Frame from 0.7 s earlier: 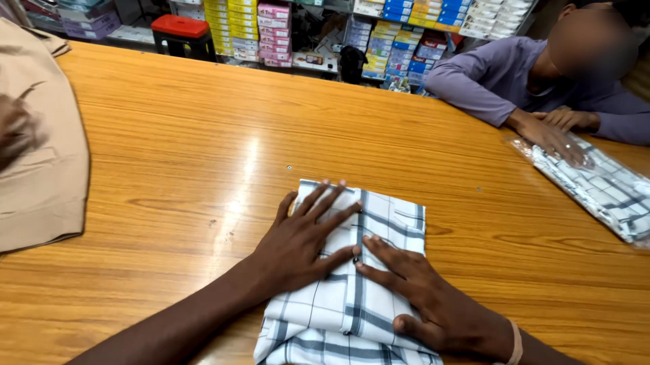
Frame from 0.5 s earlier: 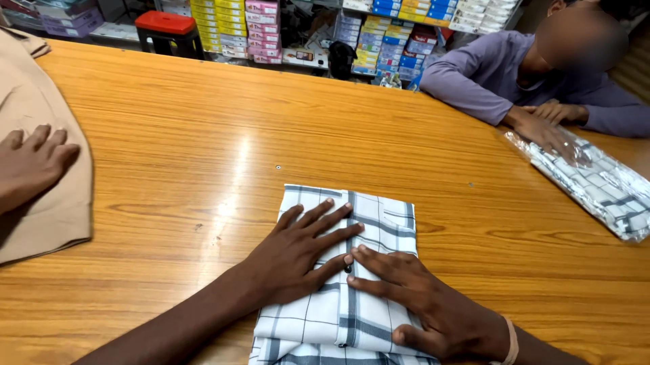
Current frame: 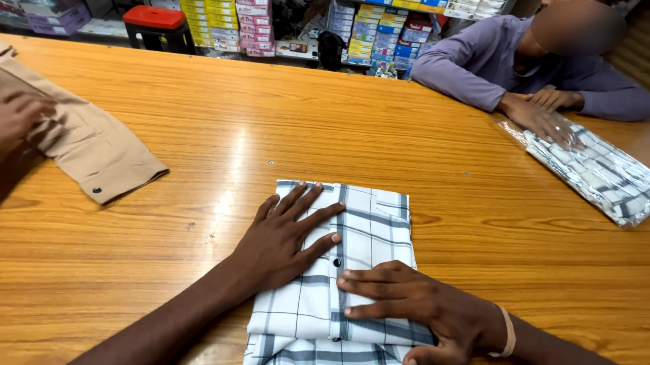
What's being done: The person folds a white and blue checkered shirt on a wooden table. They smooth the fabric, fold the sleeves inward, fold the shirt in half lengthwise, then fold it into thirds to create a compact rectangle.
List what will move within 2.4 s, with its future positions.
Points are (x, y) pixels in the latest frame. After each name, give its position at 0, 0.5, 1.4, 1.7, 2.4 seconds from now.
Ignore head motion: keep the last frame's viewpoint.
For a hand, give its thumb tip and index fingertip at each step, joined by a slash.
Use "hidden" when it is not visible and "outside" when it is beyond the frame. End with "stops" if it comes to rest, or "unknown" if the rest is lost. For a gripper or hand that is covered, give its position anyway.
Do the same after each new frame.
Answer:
left hand: (337, 242)/(340, 206) (332, 232)/(323, 195) (321, 218)/(289, 183) (333, 236)/(313, 192) (330, 230)/(305, 187)
right hand: (405, 354)/(349, 310) (381, 286)/(360, 256) (386, 252)/(383, 212) stops

